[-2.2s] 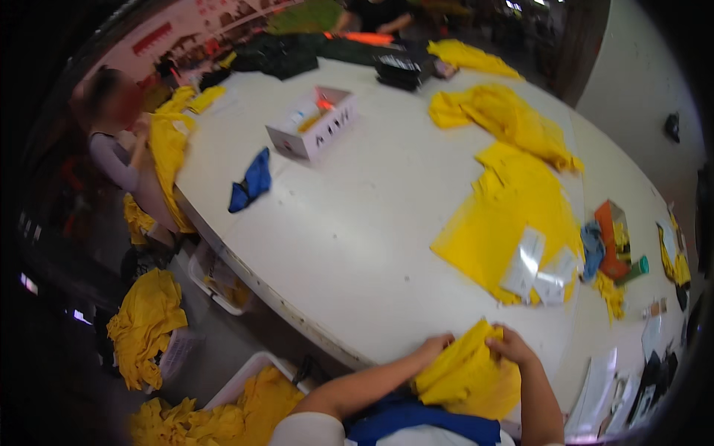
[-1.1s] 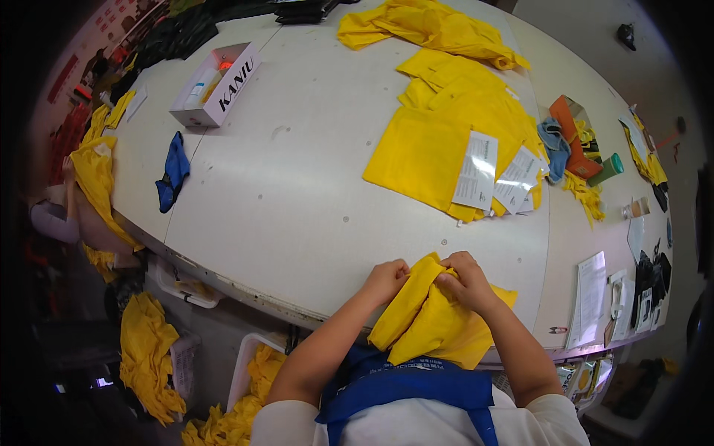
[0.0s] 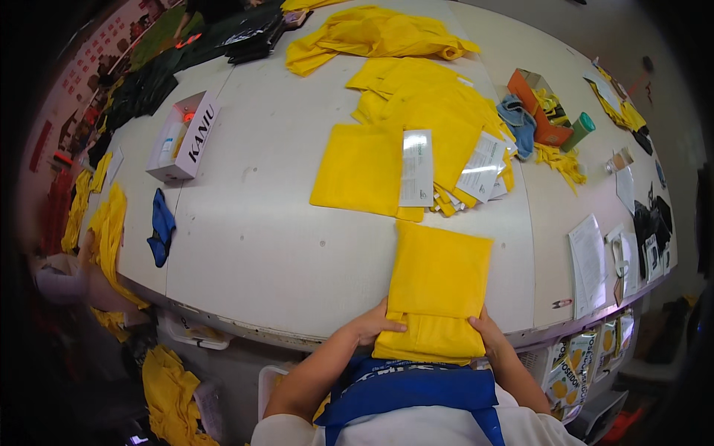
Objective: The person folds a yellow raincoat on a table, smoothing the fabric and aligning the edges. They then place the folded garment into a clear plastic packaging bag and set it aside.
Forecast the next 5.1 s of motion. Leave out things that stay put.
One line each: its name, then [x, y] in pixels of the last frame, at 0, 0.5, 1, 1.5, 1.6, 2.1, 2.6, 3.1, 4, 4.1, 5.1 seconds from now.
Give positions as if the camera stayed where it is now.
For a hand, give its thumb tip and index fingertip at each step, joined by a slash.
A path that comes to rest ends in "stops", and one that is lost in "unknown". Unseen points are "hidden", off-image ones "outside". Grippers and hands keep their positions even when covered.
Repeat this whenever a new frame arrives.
yellow pouch with folded raincoat: [436, 292] [433, 290] [444, 289] [455, 319] [460, 323] [457, 322] [453, 317] stops
left hand: [409, 328]/[410, 296] [406, 314]/[398, 301] [401, 274]/[407, 269] [433, 310]/[430, 297] [446, 327]/[442, 309] [433, 309]/[442, 303] [431, 295]/[439, 294] [430, 293]/[428, 289] [430, 280]/[429, 280] [429, 279]/[428, 278] [437, 288]/[436, 285]
right hand: [467, 317]/[467, 297] [460, 326]/[463, 307] [438, 354]/[437, 335] [457, 294]/[455, 262] [471, 311]/[462, 271] [475, 303]/[474, 275] [460, 292]/[453, 269] [456, 294]/[445, 276] [447, 290]/[451, 276] [445, 290]/[450, 277] [441, 282]/[450, 264]

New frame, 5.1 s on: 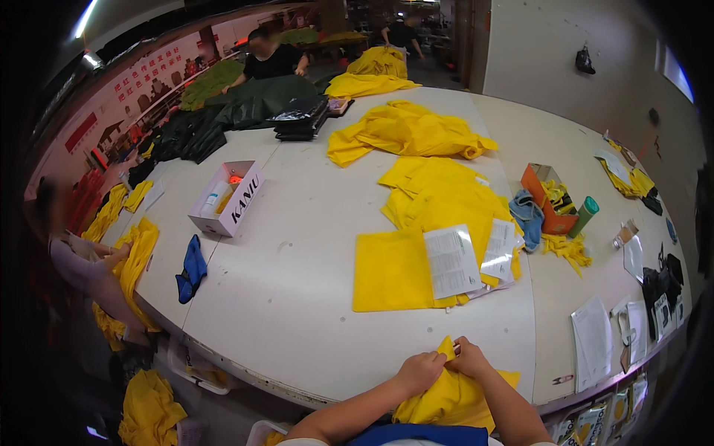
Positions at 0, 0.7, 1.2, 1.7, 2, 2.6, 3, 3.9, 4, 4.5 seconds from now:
yellow pouch with folded raincoat: [452, 394] [453, 390] [453, 384] [460, 369] stops
left hand: [439, 366]/[439, 363] [418, 372]/[416, 368] [405, 386]/[409, 383] [423, 376]/[419, 368] [414, 386]/[411, 371] [413, 377]/[410, 364] [420, 375]/[417, 368] [409, 377]/[405, 370] [425, 381]/[422, 378] [436, 373]/[435, 368]
right hand: [445, 362]/[454, 347] [445, 354]/[452, 343] [414, 421]/[413, 398] [429, 387]/[425, 373] [427, 399]/[419, 382] [429, 381]/[430, 358] [418, 383]/[421, 359] [427, 400]/[426, 379] [429, 395]/[429, 379] [442, 390]/[448, 380]

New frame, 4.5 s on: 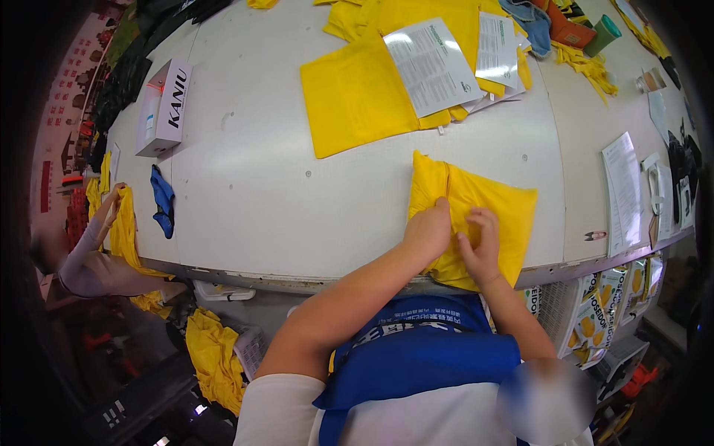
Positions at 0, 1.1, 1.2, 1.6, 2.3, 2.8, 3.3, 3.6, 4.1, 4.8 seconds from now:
yellow pouch with folded raincoat: [470, 221] [466, 226] [465, 227] [466, 227] [457, 235] [445, 238] [445, 246] [454, 257] [457, 253] [451, 262]
left hand: [443, 221]/[440, 213] [433, 216]/[429, 214] [432, 216]/[429, 213] [431, 211]/[427, 208] [419, 272]/[413, 270] [406, 292]/[400, 289] [401, 208]/[406, 201] [427, 228]/[406, 203] [430, 229]/[405, 203] [424, 232]/[403, 208]
right hand: [453, 246]/[458, 232] [432, 276]/[430, 271] [430, 278]/[428, 272] [425, 273]/[424, 268] [423, 255]/[429, 251] [415, 228]/[420, 221] [424, 212]/[440, 190] [433, 221]/[444, 196] [437, 270]/[440, 255] [446, 214]/[452, 207]

